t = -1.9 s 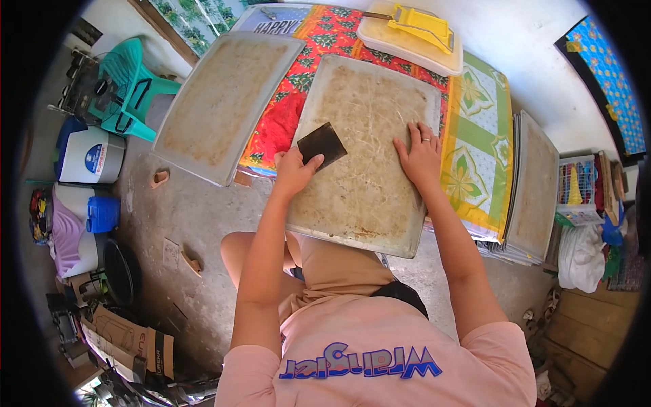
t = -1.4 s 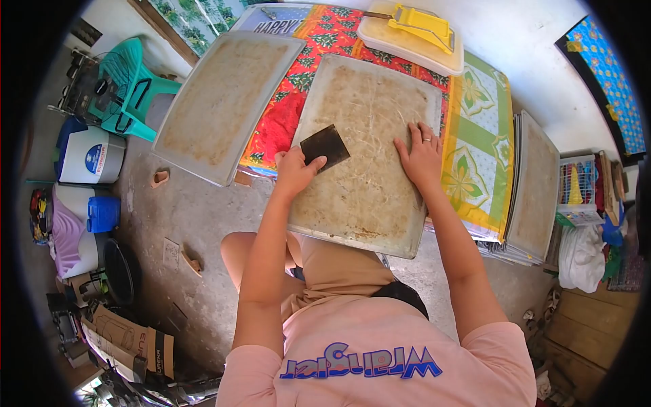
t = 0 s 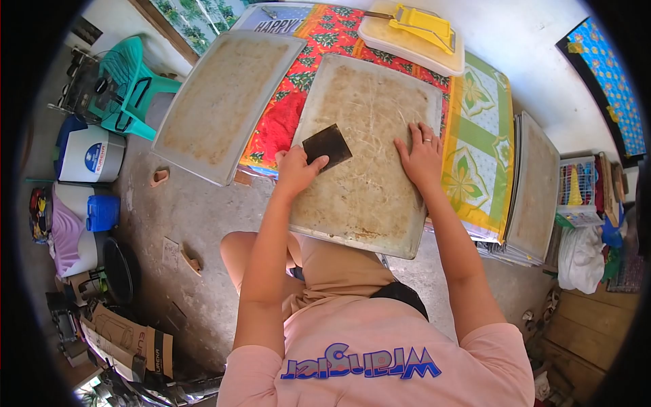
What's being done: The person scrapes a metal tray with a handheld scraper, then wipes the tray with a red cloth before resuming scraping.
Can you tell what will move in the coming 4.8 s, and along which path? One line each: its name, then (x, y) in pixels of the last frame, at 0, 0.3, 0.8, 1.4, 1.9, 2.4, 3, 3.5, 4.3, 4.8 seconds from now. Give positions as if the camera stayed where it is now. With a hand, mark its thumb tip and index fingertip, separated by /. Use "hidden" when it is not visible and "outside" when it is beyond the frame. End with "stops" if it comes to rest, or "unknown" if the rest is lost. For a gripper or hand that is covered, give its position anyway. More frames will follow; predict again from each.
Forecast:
dark rectangular scraper: (328, 148) (326, 147) (321, 149) (323, 148) (323, 148) (325, 146) (336, 145) (337, 149) (345, 143) (346, 147)
left hand: (326, 159)/(306, 161) (326, 159)/(308, 160) (321, 162)/(315, 149) (321, 162)/(316, 148) (323, 162)/(315, 148) (328, 160)/(318, 148) (336, 159)/(332, 148) (337, 164)/(332, 154) (344, 156)/(336, 149) (341, 158)/(334, 151)

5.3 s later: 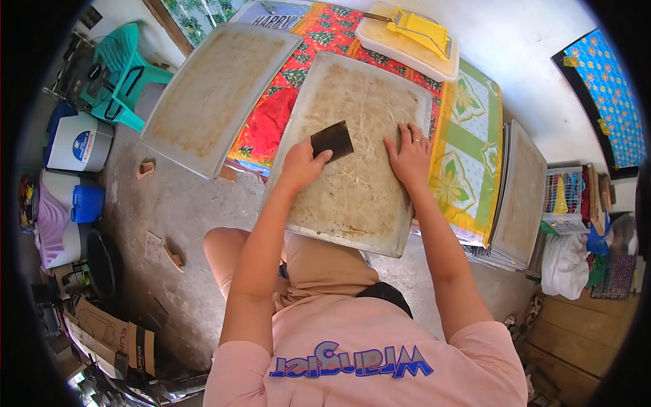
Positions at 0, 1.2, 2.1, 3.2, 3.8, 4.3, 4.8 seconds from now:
left hand: (326, 155)/(321, 145) (328, 156)/(324, 145) (332, 155)/(324, 148) (336, 156)/(327, 151) stops

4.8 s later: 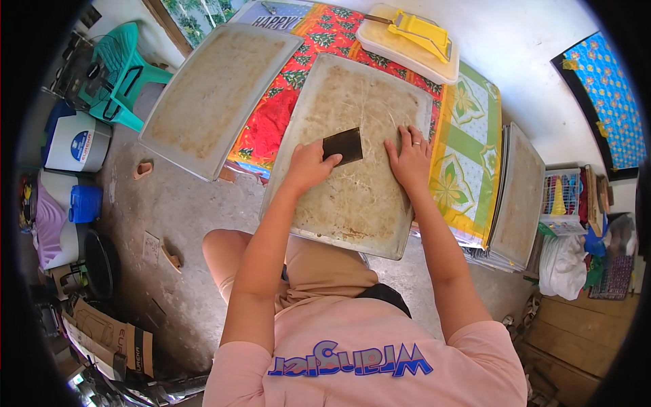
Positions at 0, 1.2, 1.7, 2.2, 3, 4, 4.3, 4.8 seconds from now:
dark rectangular scraper: (342, 147) (343, 150) (344, 149) (344, 149) (346, 153) (345, 155) (347, 161) (332, 169)
left hand: (339, 159)/(331, 151) (336, 160)/(332, 149) (341, 160)/(334, 151) (341, 163)/(336, 153) (343, 164)/(336, 156) (343, 167)/(338, 158) (341, 173)/(335, 163) (329, 183)/(325, 175)

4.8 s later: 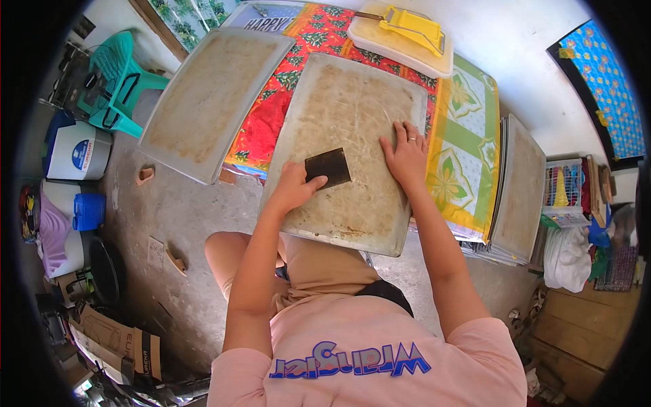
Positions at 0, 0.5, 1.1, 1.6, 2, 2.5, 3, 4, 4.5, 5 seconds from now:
dark rectangular scraper: (328, 168) (329, 169) (328, 167) (329, 169) (328, 168) (329, 169) (328, 168) (343, 172) (346, 174) (324, 166)
left hand: (325, 182)/(321, 174) (322, 179)/(318, 171) (323, 179)/(319, 172) (323, 181)/(321, 172) (323, 179)/(320, 171) (323, 180)/(321, 173) (324, 180)/(322, 171) (339, 185)/(336, 175) (341, 187)/(332, 181) (329, 180)/(325, 172)

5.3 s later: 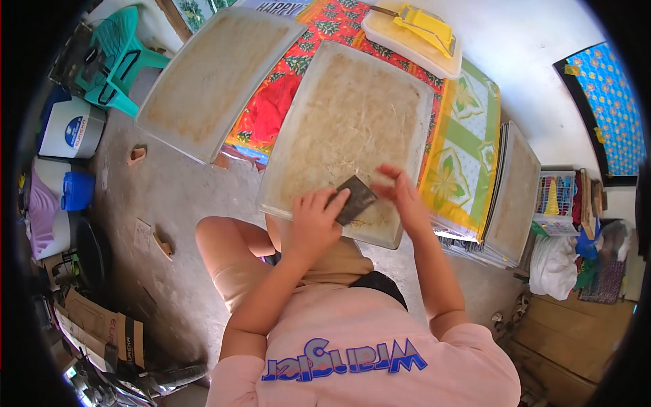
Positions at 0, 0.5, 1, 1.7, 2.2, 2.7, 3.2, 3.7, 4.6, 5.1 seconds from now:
dark rectangular scraper: (351, 200) (395, 206) (394, 194) (394, 190) (389, 193) (389, 197) (384, 210) (387, 222) (363, 205) (400, 169)
left hand: (333, 218)/(346, 192) (369, 247)/(374, 222) (353, 243)/(358, 225) (351, 242)/(359, 225) (351, 241)/(359, 225) (350, 241)/(357, 225) (351, 242)/(357, 223) (346, 241)/(338, 215) stops
right hand: (391, 176)/(385, 166) (397, 197)/(395, 187) (381, 176)/(386, 173) (377, 175)/(385, 171) (371, 178)/(379, 172) (371, 189)/(377, 181) (368, 202)/(374, 193) (373, 209)/(383, 203) (348, 192)/(355, 185) (391, 150)/(401, 150)

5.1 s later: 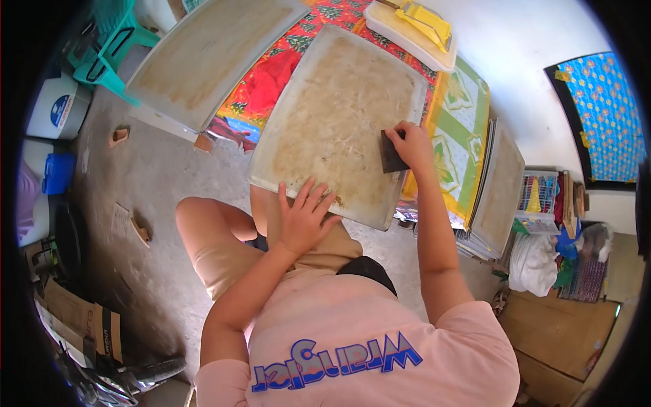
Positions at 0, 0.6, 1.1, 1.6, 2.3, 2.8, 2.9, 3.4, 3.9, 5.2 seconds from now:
dark rectangular scraper: (394, 151) (387, 144) (387, 146) (387, 141) (377, 134) (381, 114) (379, 107) (331, 98) (331, 107) (340, 154)
left hand: (338, 218)/(331, 196) (339, 218)/(333, 194) (338, 218)/(333, 195) (339, 218)/(334, 194) (339, 217)/(334, 194) (338, 217)/(333, 194) (339, 217)/(334, 194) (339, 218)/(334, 194) (340, 218)/(334, 194) (313, 181)/(317, 154)
right hand: (385, 131)/(395, 132) (376, 124)/(386, 122) (377, 127)/(386, 125) (378, 120)/(388, 120) (364, 111)/(375, 109) (372, 96)/(381, 98) (369, 89)/(380, 91) (316, 82)/(329, 78) (307, 92)/(316, 83) (359, 152)/(359, 132)

